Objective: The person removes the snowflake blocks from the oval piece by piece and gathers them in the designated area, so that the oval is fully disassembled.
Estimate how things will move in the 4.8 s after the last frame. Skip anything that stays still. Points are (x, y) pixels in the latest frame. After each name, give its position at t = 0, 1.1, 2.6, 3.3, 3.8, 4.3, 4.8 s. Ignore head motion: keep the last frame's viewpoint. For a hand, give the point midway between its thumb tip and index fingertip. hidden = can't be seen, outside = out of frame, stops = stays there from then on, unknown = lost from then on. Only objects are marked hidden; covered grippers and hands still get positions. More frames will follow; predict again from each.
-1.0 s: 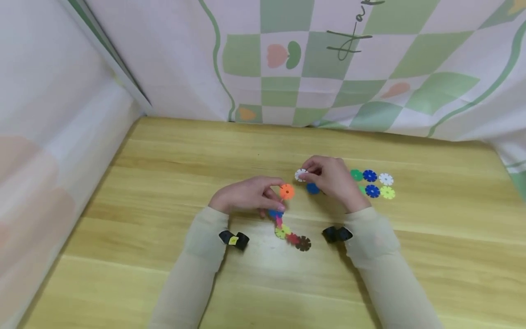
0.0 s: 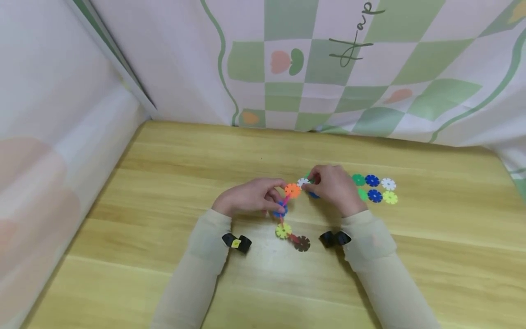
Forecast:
orange snowflake block: (292, 191) (295, 191) (305, 203) (306, 200) stops
pink snowflake block: (286, 200) (287, 203) (292, 198) (296, 202) (297, 199) (303, 198) (331, 188)
light blue snowflake block: (280, 210) (280, 210) (283, 205) (285, 208) (287, 204) (288, 203) (289, 197)
pink snowflake block: (281, 221) (281, 222) (282, 217) (282, 219) (283, 215) (284, 212) (286, 208)
yellow snowflake block: (283, 230) (283, 232) (280, 229) (278, 230) (284, 227) (284, 226) (282, 218)
red snowflake block: (293, 239) (292, 240) (288, 237) (284, 241) (290, 237) (291, 237) (286, 229)
brown snowflake block: (302, 243) (301, 245) (296, 245) (290, 250) (296, 245) (296, 246) (293, 237)
left hand: (299, 203) (301, 207) (302, 200) (301, 199) (301, 216) (303, 217) (301, 209)
right hand: (317, 184) (299, 198) (314, 197) (301, 205) (303, 207) (304, 212) (335, 196)

